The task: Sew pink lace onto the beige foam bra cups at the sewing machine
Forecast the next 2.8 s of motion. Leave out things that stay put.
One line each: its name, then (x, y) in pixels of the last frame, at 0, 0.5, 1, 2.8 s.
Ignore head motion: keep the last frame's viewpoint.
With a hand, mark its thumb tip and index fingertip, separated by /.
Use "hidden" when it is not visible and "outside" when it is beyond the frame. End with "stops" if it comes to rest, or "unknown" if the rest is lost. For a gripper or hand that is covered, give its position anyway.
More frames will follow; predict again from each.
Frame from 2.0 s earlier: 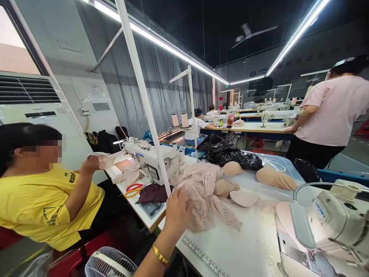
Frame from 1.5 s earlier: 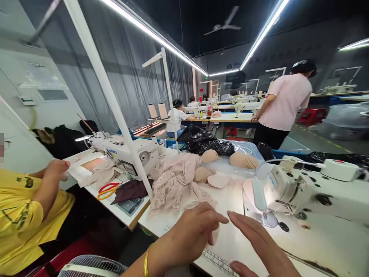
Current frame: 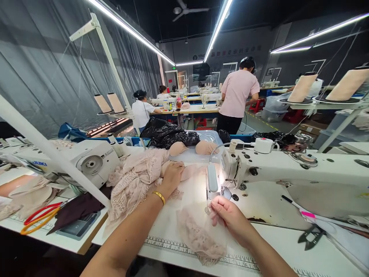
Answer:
pink lace piece: (200, 233) (210, 242) (216, 247) (219, 207)
beige foam bra cup: (184, 172) (195, 218) (196, 241) (210, 199)
left hand: (182, 170)/(186, 171) (188, 201)/(189, 206) (204, 230)/(207, 217) (219, 201)/(218, 200)
right hand: (211, 199)/(211, 211) (221, 196)/(214, 209) (217, 222)/(210, 222) (234, 204)/(223, 205)

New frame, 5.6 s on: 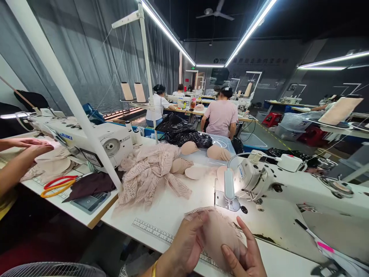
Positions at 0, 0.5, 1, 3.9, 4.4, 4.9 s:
pink lace piece: (222, 231) (223, 232) (224, 224) (230, 225) (232, 218) (229, 222)
beige foam bra cup: (220, 237) (223, 236) (226, 230) (230, 227) (232, 219) (229, 222)
right hand: (230, 238)/(237, 219) (235, 240)/(240, 219) (238, 248)/(238, 221) (249, 215)/(244, 223) (253, 205)/(242, 204) (244, 215)/(240, 218)

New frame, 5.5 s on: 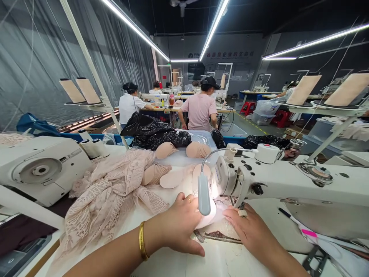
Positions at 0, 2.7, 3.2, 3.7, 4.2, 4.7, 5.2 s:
pink lace piece: (213, 218) (220, 224) (219, 219) (216, 221) (215, 215) (209, 212) (192, 180)
beige foam bra cup: (206, 212) (214, 218) (212, 214) (209, 216) (206, 210) (199, 203) (192, 180)
left hand: (205, 257)/(201, 225) (207, 215)/(206, 215) unknown
right hand: (230, 216)/(226, 221) (232, 214)/(228, 214) (232, 215)/(229, 217) (228, 227)/(223, 231) (226, 228)/(221, 235) (226, 218)/(218, 214) (227, 216)/(219, 212)

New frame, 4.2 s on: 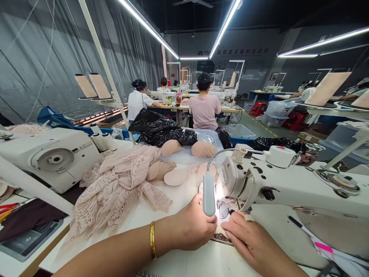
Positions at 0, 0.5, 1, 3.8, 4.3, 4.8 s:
pink lace piece: (218, 215) (212, 212) (196, 178) (89, 148) (82, 148) hidden
beige foam bra cup: (209, 209) (203, 202) (196, 178) (89, 148) (82, 148) hidden
left hand: (209, 229)/(203, 235) (213, 213)/(209, 218) (191, 193)/(193, 197) (96, 143)/(101, 144) (78, 137)/(82, 138) (188, 236)/(191, 212)
right hand: (229, 230)/(224, 236) (229, 220)/(221, 214) (230, 218)/(223, 213) unknown

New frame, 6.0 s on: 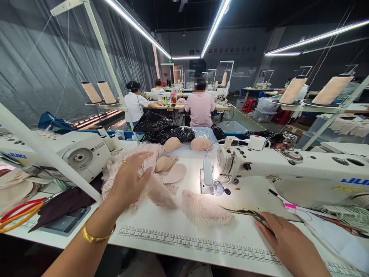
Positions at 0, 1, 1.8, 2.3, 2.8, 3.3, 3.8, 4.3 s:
pink lace piece: (206, 209) (218, 247) (207, 230) (205, 232) (207, 243) (201, 212) (205, 209) (206, 207)
beige foam bra cup: hidden (165, 164) (167, 165) (193, 189) (207, 226) (198, 200) (205, 191) (206, 189)
black scissors: (249, 214) (279, 227) stops
left hand: (155, 167)/(154, 159) (216, 232)/(216, 220) (166, 165)/(163, 161) (185, 178)/(184, 184) (212, 224)/(209, 205) (197, 218)/(192, 215) (203, 202)/(201, 205) (207, 199)/(205, 203)
right hand: (259, 221)/(258, 216) (222, 218)/(223, 221) (216, 200)/(213, 204) (221, 193)/(216, 197) (216, 208)/(213, 205) (212, 202)/(206, 209) (226, 203)/(214, 206) (227, 203)/(216, 205)

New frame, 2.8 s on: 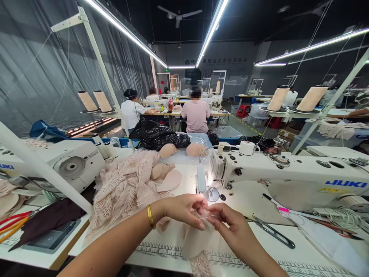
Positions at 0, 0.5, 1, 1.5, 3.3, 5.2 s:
pink lace piece: (202, 254) (197, 221) (201, 217) (202, 215) (204, 208) (204, 234)
beige foam bra cup: (197, 235) (191, 208) (199, 198) (200, 196) (199, 192) (203, 233)
left hand: (205, 233)/(204, 212) (192, 227)/(187, 224) (199, 210)/(197, 213) (202, 206)/(200, 211) (207, 194)/(206, 197) (199, 217)/(205, 212)
right hand: (210, 215)/(208, 213) (206, 210)/(201, 217) (221, 210)/(210, 213) (222, 210)/(212, 213) (219, 202)/(213, 202) unknown

